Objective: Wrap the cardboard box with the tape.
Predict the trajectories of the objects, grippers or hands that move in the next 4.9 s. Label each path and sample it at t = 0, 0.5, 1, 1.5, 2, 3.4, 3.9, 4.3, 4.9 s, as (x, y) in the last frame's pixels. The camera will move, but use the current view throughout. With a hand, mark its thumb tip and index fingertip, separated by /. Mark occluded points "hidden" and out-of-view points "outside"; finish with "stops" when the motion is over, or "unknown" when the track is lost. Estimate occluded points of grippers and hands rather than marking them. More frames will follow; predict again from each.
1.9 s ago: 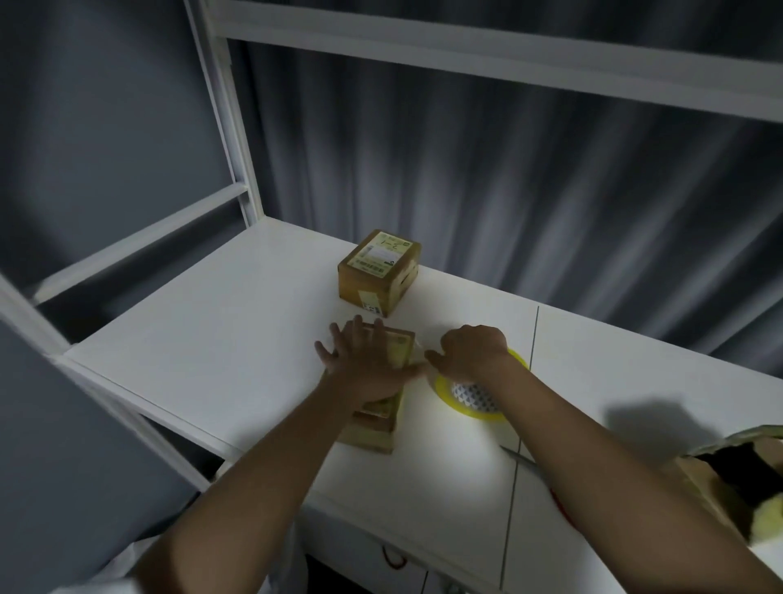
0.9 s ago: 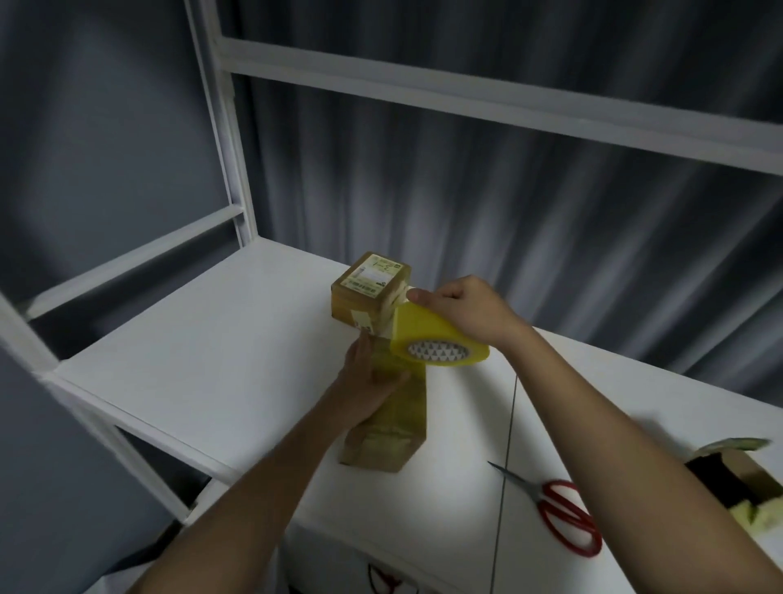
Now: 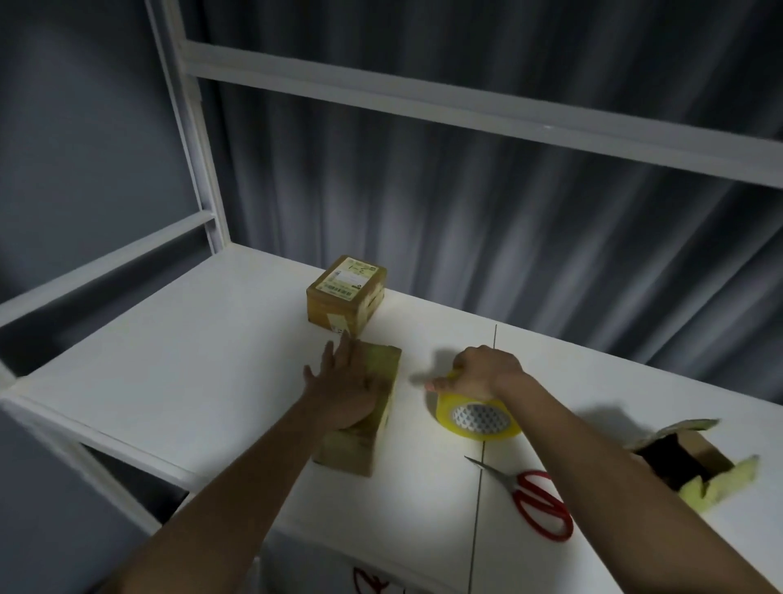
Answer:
tape-wrapped cardboard box: (360, 408) (357, 405) (384, 351) (400, 355) (397, 356) (362, 368) (333, 388) (327, 384) (331, 371)
yellow tape roll: (478, 410) (485, 408) (487, 382) (485, 399) stops
red-handled scissors: (527, 494) (527, 494) (527, 494) (527, 494) (517, 477) (447, 482) stops
left hand: (386, 377)/(359, 333) (383, 345)/(348, 357) (399, 331)/(375, 290) (426, 372)/(415, 332) (422, 371)/(418, 330) (373, 338)/(348, 297) (346, 338)/(318, 311) (338, 334)/(312, 309) (343, 330)/(315, 297)
right hand: (425, 382)/(454, 374) (459, 379)/(473, 390) (482, 380)/(497, 385) (492, 440)/(497, 410) (510, 480)/(523, 464) (431, 375)/(440, 360) (405, 371)/(403, 369) (417, 351)/(415, 338) (410, 328)/(406, 330)

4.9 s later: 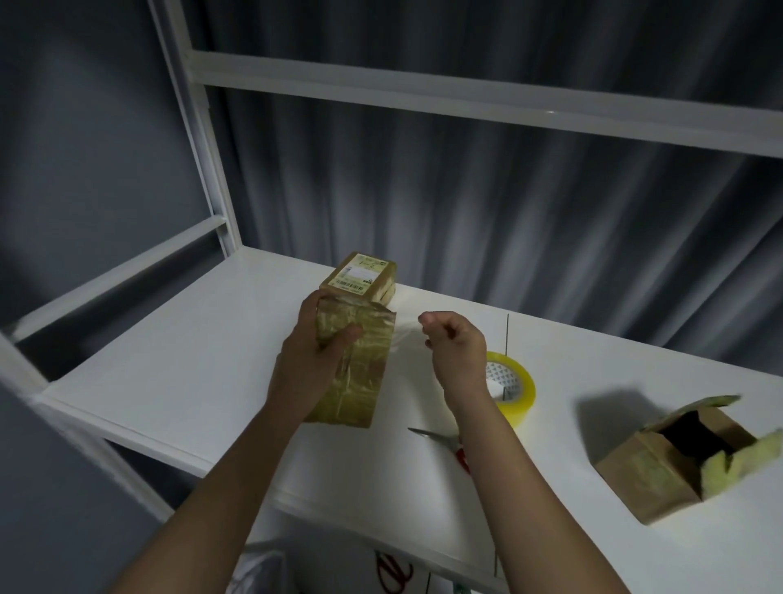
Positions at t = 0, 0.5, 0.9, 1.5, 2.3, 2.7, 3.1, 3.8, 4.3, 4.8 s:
tape-wrapped cardboard box: (349, 360) (363, 358) (370, 354) (377, 364) (402, 347) (408, 360) (397, 357) (358, 383) (359, 372) (359, 372)
yellow tape roll: (498, 388) (498, 388) (498, 388) (498, 388) (498, 388) (498, 388) (498, 388) (498, 388) (491, 386) (506, 369)
left hand: (359, 319)/(329, 289) (370, 306)/(339, 284) (371, 301)/(343, 276) (354, 309)/(344, 300) (385, 307)/(392, 262) (351, 298)/(356, 288) (390, 310)/(352, 282) (357, 368)/(302, 344) (449, 382)/(452, 340) (463, 365)/(461, 374)
right hand: (424, 316)/(420, 318) (441, 309)/(456, 281) (406, 294)/(392, 280) (435, 295)/(416, 292) (448, 316)/(399, 324) (446, 319)/(402, 329) (422, 308)/(410, 259) (367, 433)/(395, 359) (482, 410)/(474, 381) (499, 388)/(497, 360)

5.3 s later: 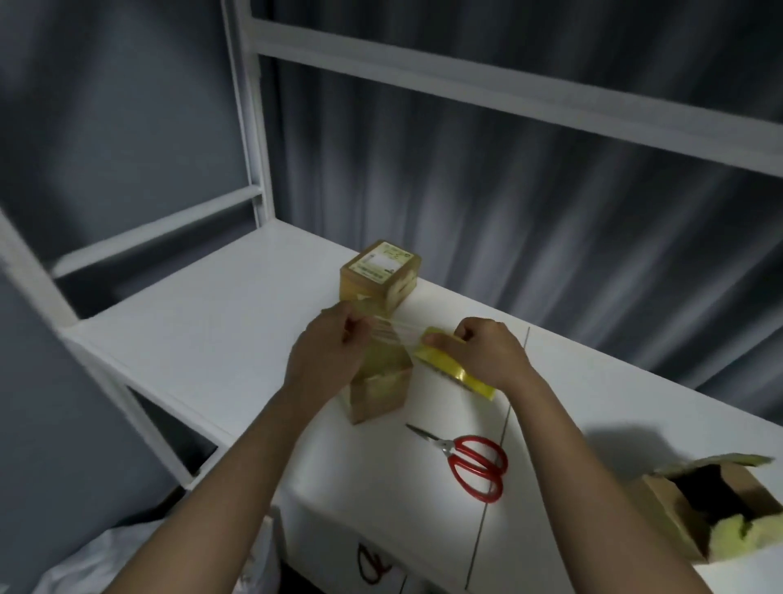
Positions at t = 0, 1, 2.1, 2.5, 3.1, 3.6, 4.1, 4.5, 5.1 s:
tape-wrapped cardboard box: (373, 365) (373, 365) (373, 365) (373, 365) (373, 365) (373, 365) (373, 365) (373, 365) (327, 359)
yellow tape roll: (458, 365) (431, 357) (431, 365) (430, 369) (424, 372) (430, 373) (412, 378) (401, 380) (390, 386)
left hand: (371, 316)/(361, 334) (306, 342)/(295, 373) (293, 357)/(290, 380) (295, 365)/(304, 370) (271, 328)/(272, 352) (308, 326)/(293, 342) (295, 341)/(291, 359) (285, 358)/(287, 344) (318, 348)/(305, 339)
right hand: (425, 332)/(463, 353) (387, 328)/(416, 325) (385, 342)/(403, 336) (387, 346)/(404, 343) (379, 345)/(396, 348) (381, 348)/(400, 346) (368, 349)/(388, 350) (364, 350)/(385, 350) (359, 350)/(380, 356)

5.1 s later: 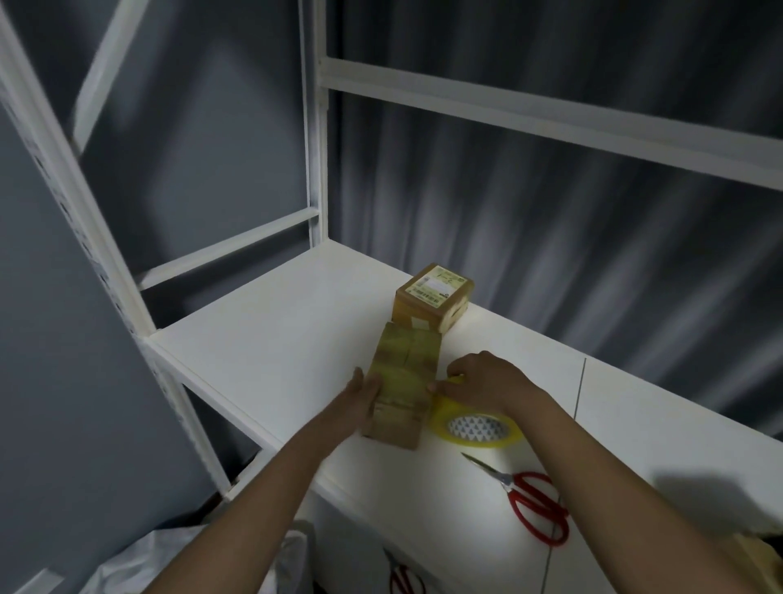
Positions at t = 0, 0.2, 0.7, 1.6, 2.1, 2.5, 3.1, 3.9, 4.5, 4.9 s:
tape-wrapped cardboard box: (403, 383) (403, 384) (400, 379) (366, 398) (373, 383) (378, 378) (387, 380) (417, 392) (409, 386) (411, 381)
yellow tape roll: (476, 418) (473, 421) (474, 413) (397, 363) (473, 386) (470, 390) (481, 386) (465, 355) (509, 403) (491, 404)
left hand: (390, 371)/(371, 360) (423, 383)/(419, 370) (428, 415)/(417, 349) (378, 410)/(360, 346) (381, 412)/(365, 365) (409, 378)/(374, 348) (426, 419)/(414, 358) (437, 408)/(408, 341) (417, 409)/(421, 359) (436, 371)/(412, 350)
right hand: (429, 376)/(446, 382) (428, 376)/(445, 387) (476, 372)/(473, 389) (359, 331)/(381, 326) (420, 374)/(457, 364) (418, 376)/(439, 364) (455, 362)/(473, 360) (428, 324)/(433, 312) (452, 380)/(481, 374) (444, 377)/(460, 373)

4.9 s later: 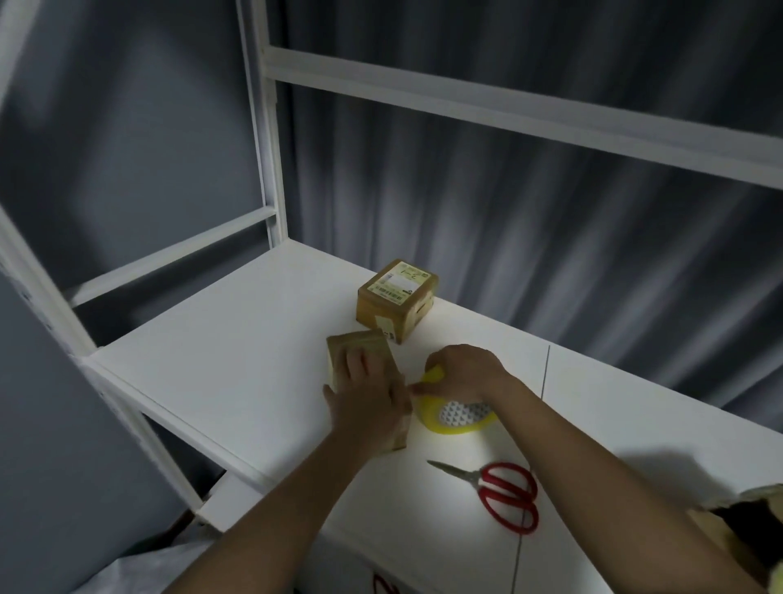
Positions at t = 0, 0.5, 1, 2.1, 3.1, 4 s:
tape-wrapped cardboard box: (368, 389) (368, 391) (384, 399) (381, 395) (401, 376) (386, 377)
yellow tape roll: (456, 403) (465, 401) (435, 372) (494, 400) (473, 354) (485, 385)
left hand: (399, 374)/(374, 354) (403, 378)/(372, 343) (368, 387)/(379, 362) (395, 423)/(392, 367) (396, 370)/(384, 335) (418, 386)/(377, 350)
right hand: (407, 380)/(425, 373) (449, 357)/(468, 385) (406, 323)/(409, 327) (435, 393)/(471, 369) (438, 323)/(439, 314) (431, 368)/(454, 355)

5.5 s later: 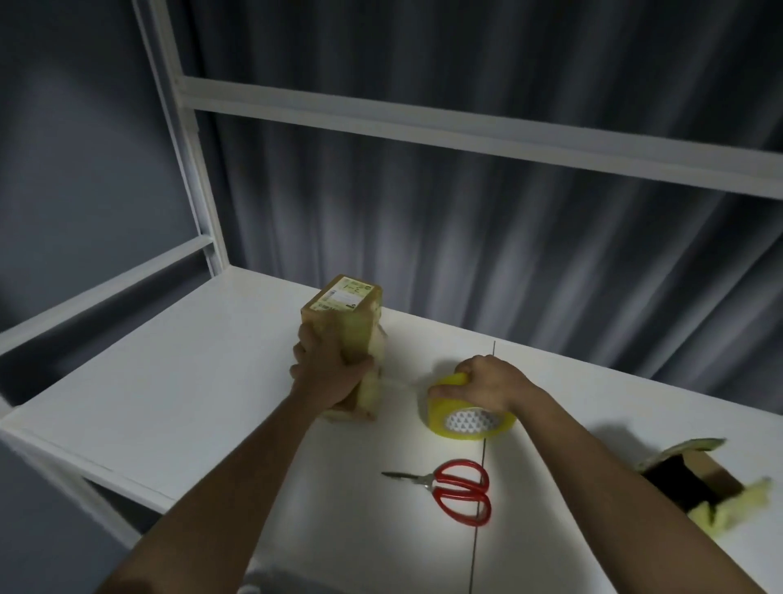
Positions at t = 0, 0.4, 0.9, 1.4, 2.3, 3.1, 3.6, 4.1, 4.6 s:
tape-wrapped cardboard box: (344, 360) (364, 355) (373, 367) (378, 372) (363, 353) (352, 370) (338, 385) (310, 388) (327, 375)
red-handled scissors: (447, 486) (447, 486) (437, 484) (470, 449) (437, 449) (437, 548) stops
left hand: (371, 355)/(321, 313) (396, 373)/(330, 311) (399, 411)/(336, 344) (397, 413)/(338, 346) (384, 392)/(327, 333) (377, 391)/(299, 323) (339, 377)/(300, 348) (314, 375)/(278, 358) (329, 361)/(295, 337)
right hand: (428, 387)/(451, 382) (463, 403)/(464, 381) (449, 488)/(447, 467) (474, 447)/(476, 417) (469, 443)/(466, 436) (405, 426)/(434, 383) (375, 378)/(384, 366) (351, 410)/(350, 365) (352, 391)/(355, 361)

